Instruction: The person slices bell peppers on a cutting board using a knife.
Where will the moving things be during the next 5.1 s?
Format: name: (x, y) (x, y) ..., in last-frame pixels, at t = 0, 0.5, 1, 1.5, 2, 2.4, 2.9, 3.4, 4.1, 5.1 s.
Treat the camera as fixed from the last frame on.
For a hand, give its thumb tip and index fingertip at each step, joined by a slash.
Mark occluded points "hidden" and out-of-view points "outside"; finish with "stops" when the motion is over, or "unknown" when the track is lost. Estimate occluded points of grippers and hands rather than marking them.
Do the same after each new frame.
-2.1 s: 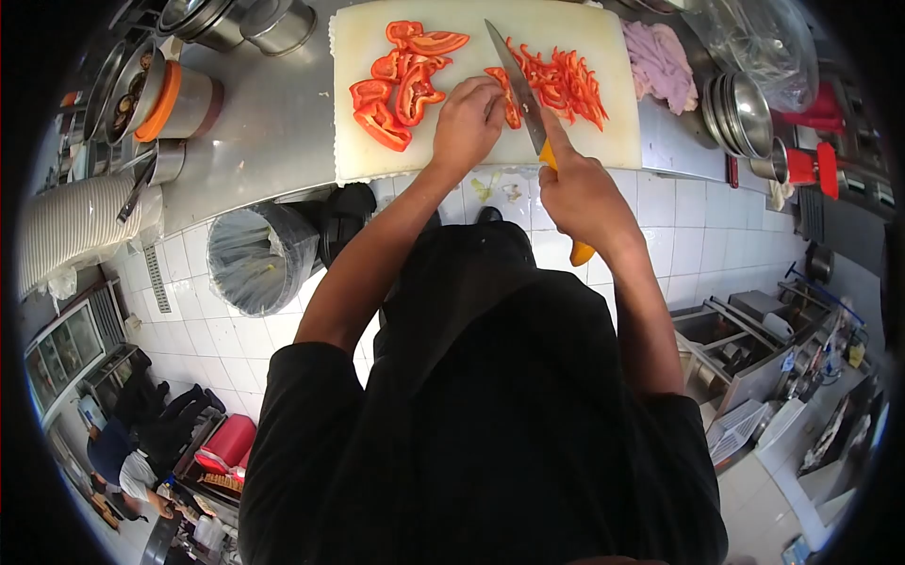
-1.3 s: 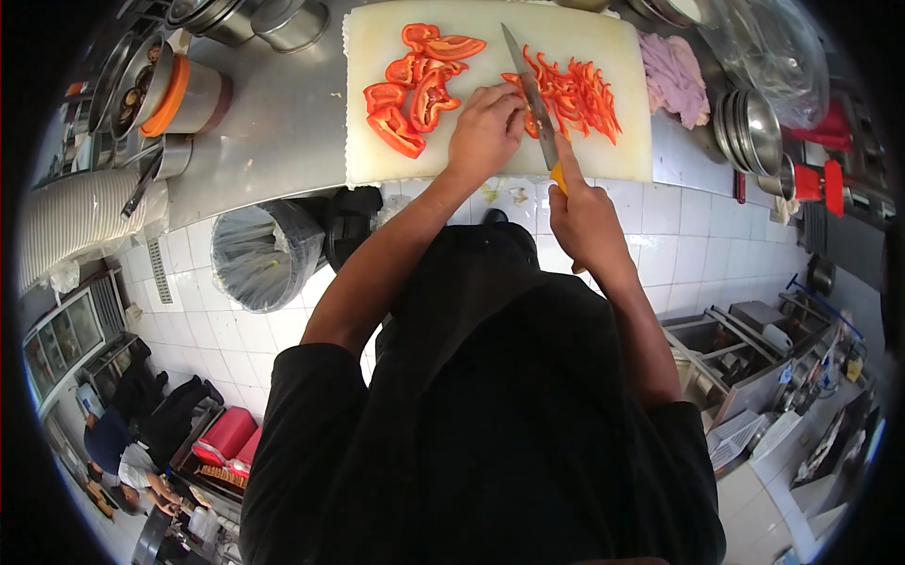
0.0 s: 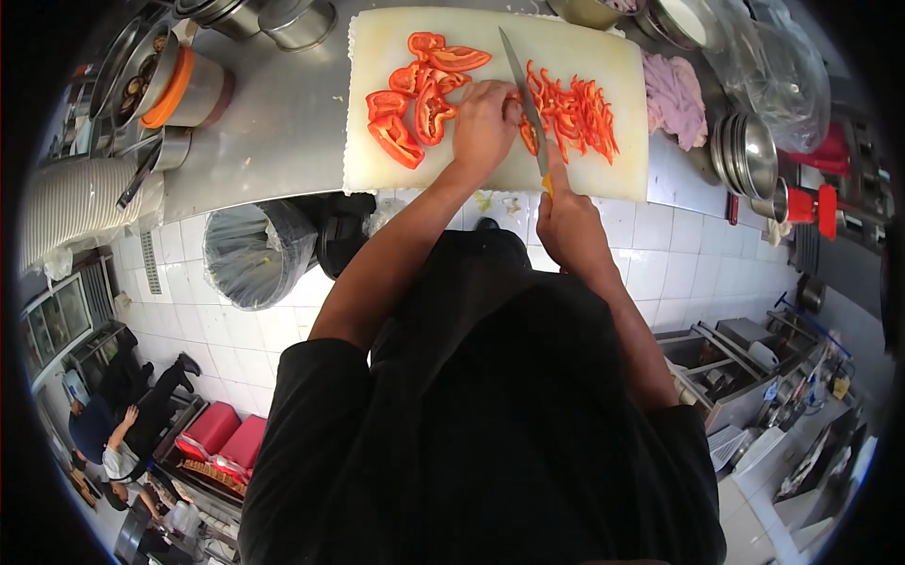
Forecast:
yellow-handled chef's knife: (539, 138) (535, 123) (537, 136) (531, 133) (559, 112) (598, 199) (551, 141) (520, 91) (518, 153) (548, 138)
narrow red pepper piece: (526, 127) (529, 138) (524, 139) (524, 146) (527, 131) hidden hidden hidden hidden hidden
small red pepper tip: hidden (513, 72) (513, 72) (513, 72) (513, 72) (534, 68) (551, 105) (512, 92) hidden hidden
long red pepper wedge: (460, 58) (460, 58) (460, 58) (460, 58) (460, 58) (460, 58) (460, 58) (460, 58) (460, 58) (479, 63)
left hand: (510, 101)/(513, 94) (520, 124)/(524, 119) (513, 132)/(513, 125) (518, 137)/(519, 132) (517, 123)/(520, 112) (501, 56)/(514, 46) (498, 85)/(508, 79) (496, 85)/(500, 84) (464, 130)/(461, 112) (462, 65)/(479, 47)
right hand: (549, 198)/(559, 142) (543, 181)/(551, 124) (547, 181)/(556, 121) (539, 186)/(550, 128) (564, 160)/(576, 108) (601, 261)/(614, 201) (546, 185)/(571, 133) (518, 128)/(535, 79) (516, 208)/(542, 155) (550, 183)/(566, 130)

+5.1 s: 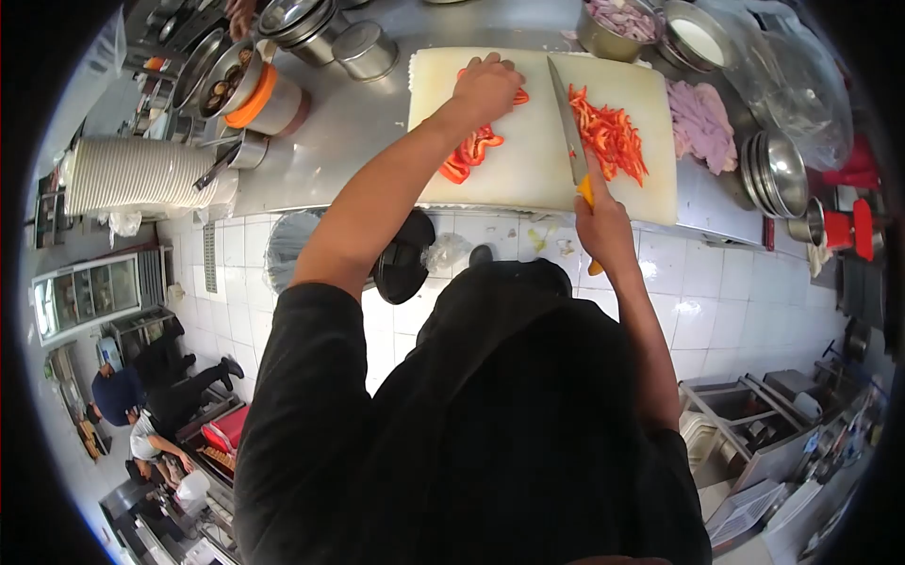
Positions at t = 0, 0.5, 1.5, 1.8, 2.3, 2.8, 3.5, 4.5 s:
yellow-handled chef's knife: (577, 160) (588, 161) (578, 183) (565, 156) (578, 176) (567, 129) (565, 173) (561, 164)
long red pepper wedge: (518, 96) (530, 69) (555, 147) stops
left hand: (503, 98)/(517, 82) (528, 73)/(524, 63) (549, 137)/(544, 131) (544, 142)/(543, 138) stops
right hand: (580, 202)/(593, 152) (590, 200)/(604, 155) (586, 224)/(595, 171) (570, 196)/(577, 148) (587, 213)/(593, 159) (571, 164)/(579, 120) (572, 222)/(580, 169) (566, 211)/(576, 160)

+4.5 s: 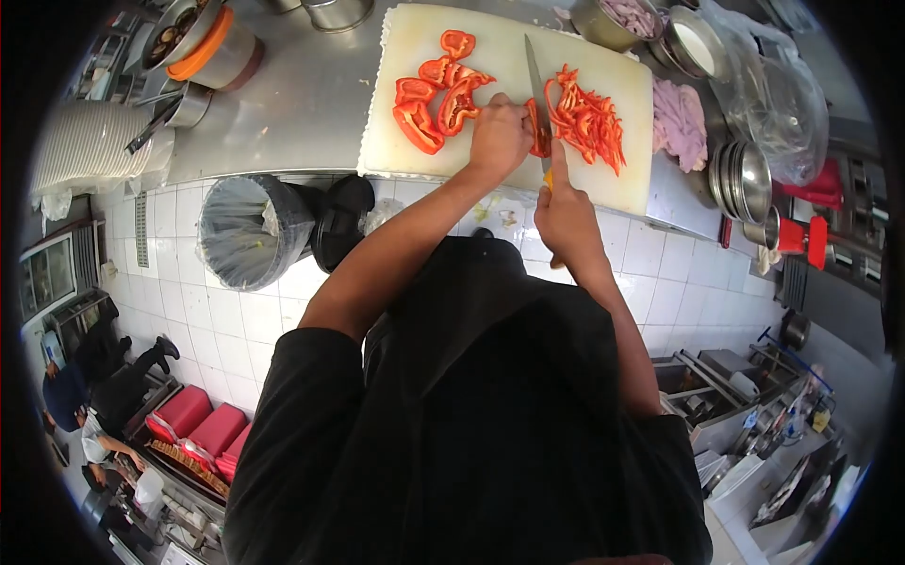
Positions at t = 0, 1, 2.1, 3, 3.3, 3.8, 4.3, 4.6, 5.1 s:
yellow-handled chef's knife: (544, 144) (540, 130) (540, 116) (555, 164) (561, 159) (575, 176) (556, 165) (546, 162) (546, 98)
right hand: (545, 194)/(561, 143) (540, 174)/(557, 125) (542, 153)/(558, 105) (561, 201)/(572, 149) (564, 203)/(578, 149) (579, 229)/(592, 181) (562, 205)/(575, 153) (548, 211)/(564, 157) (551, 133)/(560, 89)

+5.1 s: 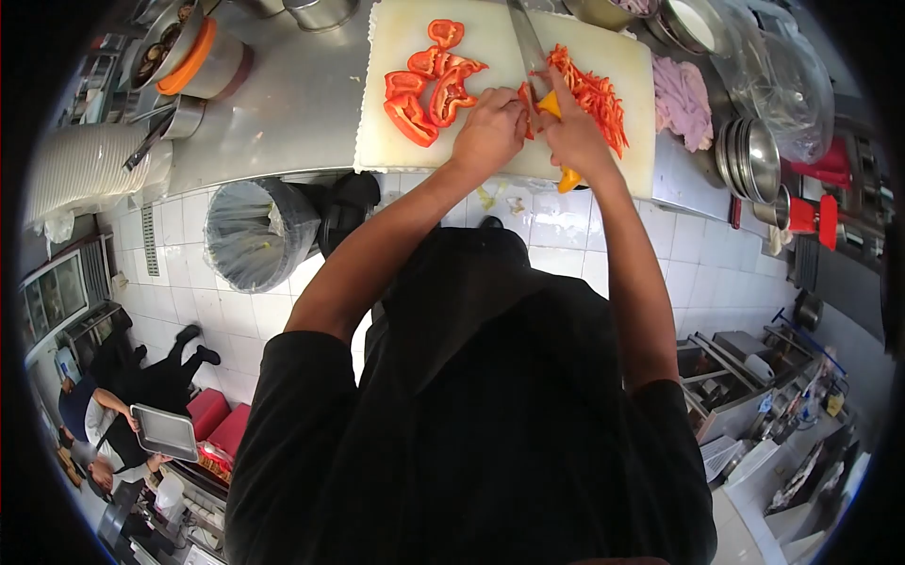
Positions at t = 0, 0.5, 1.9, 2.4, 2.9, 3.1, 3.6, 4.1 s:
yellow-handled chef's knife: (540, 82) (541, 112) (553, 138) (545, 135) (542, 84) (544, 128) (538, 126) (546, 99)
right hand: (548, 117)/(554, 72) (547, 154)/(559, 104) (563, 180)/(569, 123) (553, 183)/(562, 130) (549, 116)/(555, 72) (554, 168)/(563, 110) (543, 178)/(555, 121) (552, 130)/(559, 79)

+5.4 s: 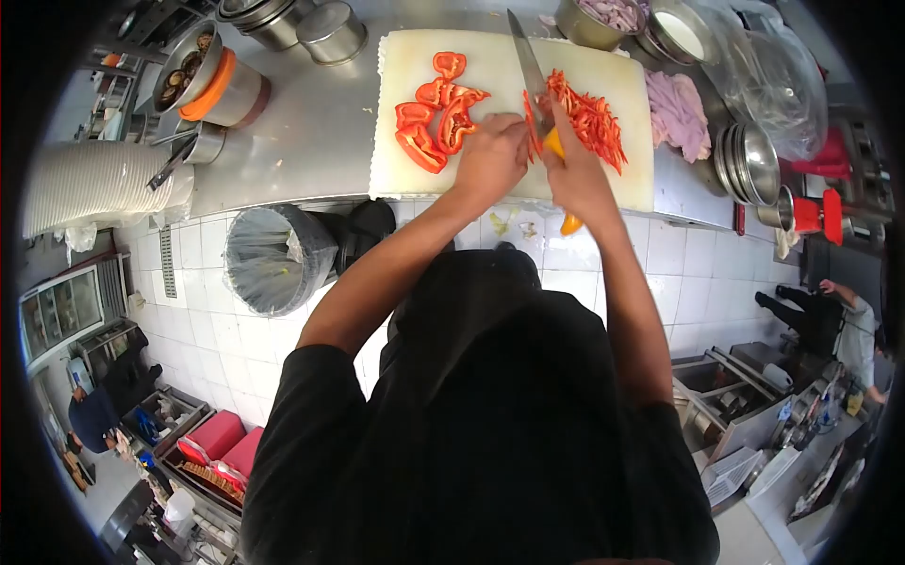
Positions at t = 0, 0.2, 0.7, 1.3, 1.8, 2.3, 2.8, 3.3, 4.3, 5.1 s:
yellow-handled chef's knife: (544, 116) (531, 152) (560, 147) (558, 152) (553, 120) (553, 123) (549, 121) (543, 148) (546, 156) (537, 139)
small rounded red pepper piece: (448, 64) (453, 59) (465, 50) (536, 139) stops
left hand: (521, 137)/(525, 129) (471, 72)/(472, 57) (457, 42)/(453, 36) (526, 128)/(522, 126) stops
right hand: (546, 149)/(558, 104) (535, 193)/(549, 144) (563, 184)/(578, 139) (564, 188)/(574, 138) (556, 153)/(564, 110) (560, 161)/(566, 117) (549, 153)/(561, 108) (547, 188)/(557, 136) (552, 197)/(564, 142) (543, 184)/(555, 131)

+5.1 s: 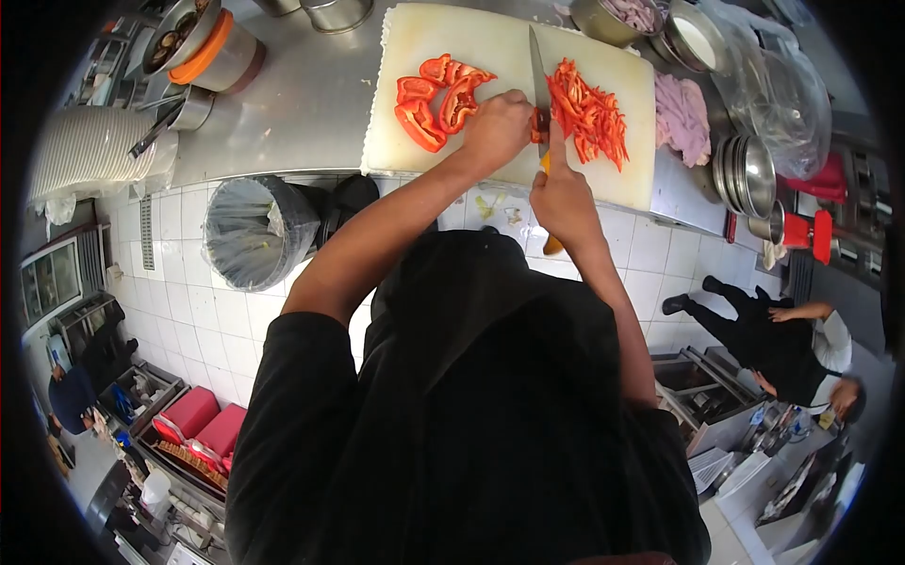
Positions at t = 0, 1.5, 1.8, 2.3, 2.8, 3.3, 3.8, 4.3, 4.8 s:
yellow-handled chef's knife: (543, 127) (543, 109) (546, 126) (540, 105) (539, 124) (535, 113) (541, 126) (535, 127) (556, 97)
right hand: (545, 173)/(561, 121) (541, 146)/(559, 101) (548, 165)/(564, 113) (539, 140)/(558, 96) (541, 167)/(559, 115) (532, 154)/(553, 106) (540, 169)/(559, 123) (533, 170)/(555, 118) (549, 130)/(571, 94)

